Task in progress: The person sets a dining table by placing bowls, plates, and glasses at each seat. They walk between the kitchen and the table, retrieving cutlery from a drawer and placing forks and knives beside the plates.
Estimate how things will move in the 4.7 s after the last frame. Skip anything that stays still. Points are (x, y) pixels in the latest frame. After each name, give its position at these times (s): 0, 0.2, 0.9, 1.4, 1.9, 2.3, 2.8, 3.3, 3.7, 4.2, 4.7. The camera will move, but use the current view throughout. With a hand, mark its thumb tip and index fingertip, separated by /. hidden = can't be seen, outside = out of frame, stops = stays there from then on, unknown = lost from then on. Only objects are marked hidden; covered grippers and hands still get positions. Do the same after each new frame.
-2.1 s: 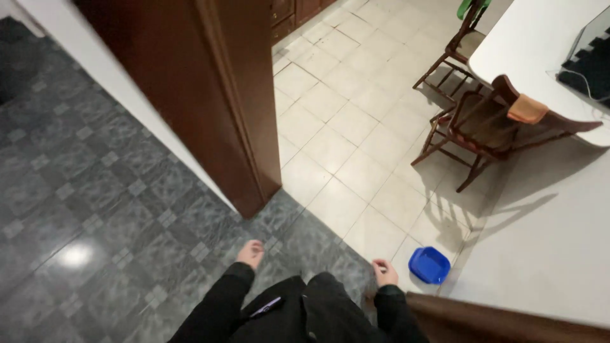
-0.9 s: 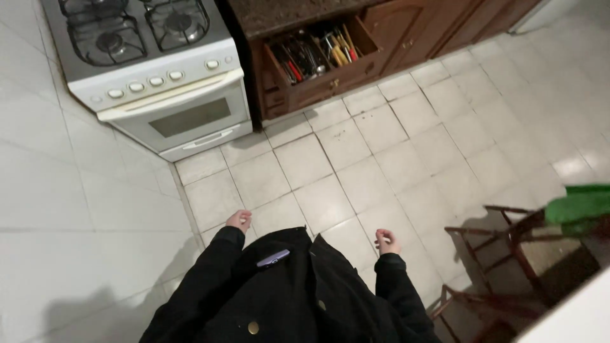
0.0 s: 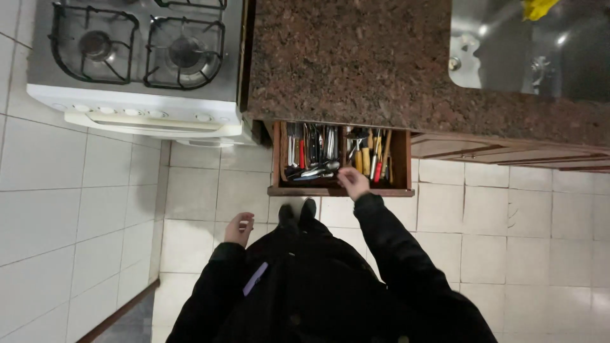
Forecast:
red-handled knife: (302, 149) (302, 149) (302, 149) (302, 149) (302, 149) (303, 145) (298, 145) (298, 174) (212, 245) outside outside
black-handled fork with metal collar: hidden hidden hidden (325, 150) (337, 162) (342, 172) (340, 172) (340, 171) (275, 178) outside outside
left hand: (252, 222)/(252, 217) (255, 222)/(254, 216) (254, 215)/(254, 210) (276, 185)/(275, 181) (300, 159)/(298, 158) (301, 154)/(297, 154) (299, 156)/(294, 156) (303, 190)/(298, 185) (235, 245)/(220, 239) outside outside
right hand: (338, 175)/(339, 171) (324, 153)/(324, 152) (319, 145)/(322, 133) (314, 155)/(322, 150) (330, 169)/(337, 164) (335, 180)/(339, 174) (333, 179)/(338, 174) (333, 179)/(337, 172) (274, 188)/(273, 179) outside outside

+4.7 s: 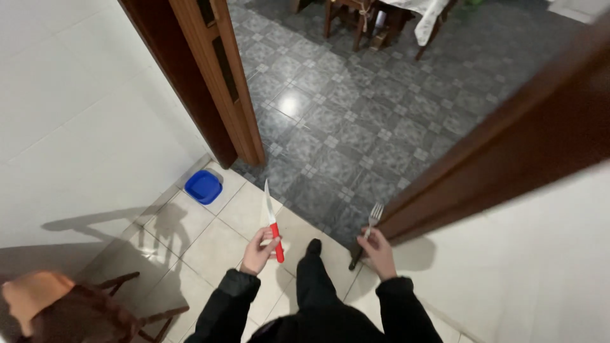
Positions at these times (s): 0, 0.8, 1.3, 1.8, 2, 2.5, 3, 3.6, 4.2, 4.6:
red-handled knife: (274, 222) (287, 33) outside outside outside outside outside outside outside outside
black-handled fork with metal collar: (366, 236) (338, 43) outside outside outside outside outside stops
left hand: (277, 241)/(275, 229) (291, 50)/(287, 51) outside outside outside outside outside outside outside outside
right hand: (361, 240)/(361, 232) (333, 44)/(336, 42) outside outside outside outside outside outside outside outside

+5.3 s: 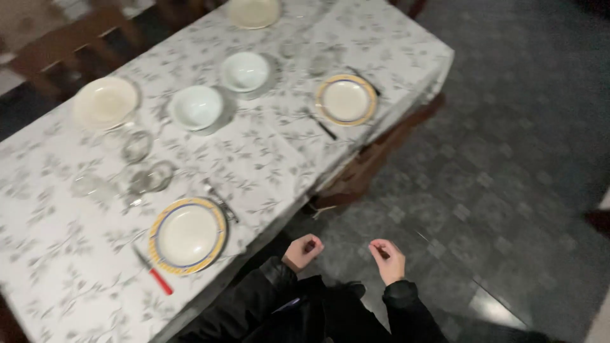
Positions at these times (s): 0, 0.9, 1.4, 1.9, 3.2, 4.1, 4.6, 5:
left hand: (320, 246)/(319, 249) (516, 190)/(512, 188) outside outside outside outside outside outside
right hand: (371, 247)/(373, 244) outside outside outside outside outside outside outside

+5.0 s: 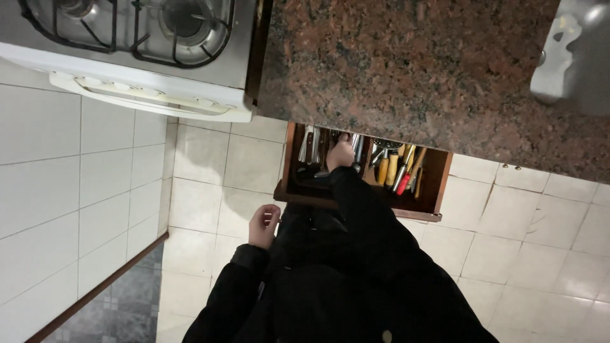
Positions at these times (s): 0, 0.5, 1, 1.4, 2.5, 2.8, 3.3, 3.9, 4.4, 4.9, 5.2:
wooden-handled knife: (310, 143) (310, 143) (310, 143) (310, 138) (226, 234) (151, 332) outside outside outside outside outside
black-handled fork: hidden (341, 151) (360, 193) (368, 208) (267, 203) (164, 300) outside outside outside outside outside
left hand: (279, 211)/(278, 209) (289, 208)/(287, 206) (320, 156)/(316, 152) (317, 146)/(307, 137) (243, 252)/(233, 237) (170, 341)/(164, 328) outside outside outside outside outside
right hand: (333, 143)/(344, 138) (331, 154)/(343, 150) (351, 199)/(360, 194) (359, 213)/(367, 208) (264, 218)/(269, 198) (166, 317)/(165, 292) outside outside outside outside outside

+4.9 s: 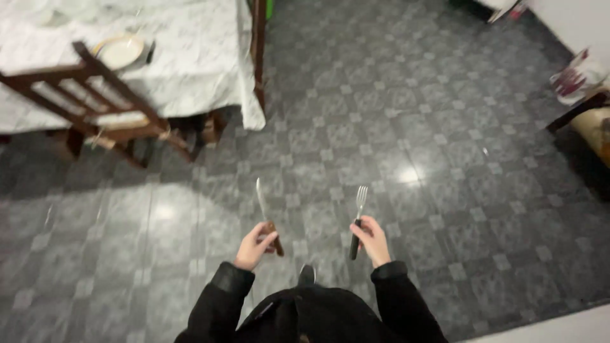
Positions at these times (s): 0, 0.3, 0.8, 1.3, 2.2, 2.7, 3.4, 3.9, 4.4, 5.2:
wooden-handled knife: (268, 218) (282, 142) (303, 26) outside outside outside outside outside outside outside
black-handled fork: (357, 222) (357, 138) (352, 30) outside outside outside outside outside outside outside
left hand: (274, 233)/(272, 229) (287, 155)/(285, 155) (308, 38)/(305, 39) outside outside outside outside outside/(185, 4) outside outside
right hand: (352, 226)/(358, 221) (351, 140)/(357, 138) (348, 32)/(351, 32) outside outside outside outside outside outside outside

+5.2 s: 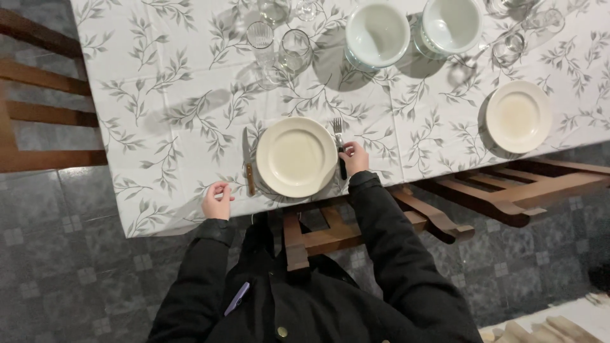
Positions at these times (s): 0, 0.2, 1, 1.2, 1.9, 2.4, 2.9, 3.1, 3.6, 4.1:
left hand: (229, 188)/(226, 185) (219, 195)/(216, 192) (79, 330)/(79, 328) outside outside outside outside outside outside outside
right hand: (340, 154)/(344, 147) (343, 148)/(347, 142) (154, 194)/(148, 184) (125, 216)/(120, 208) outside outside outside outside outside outside

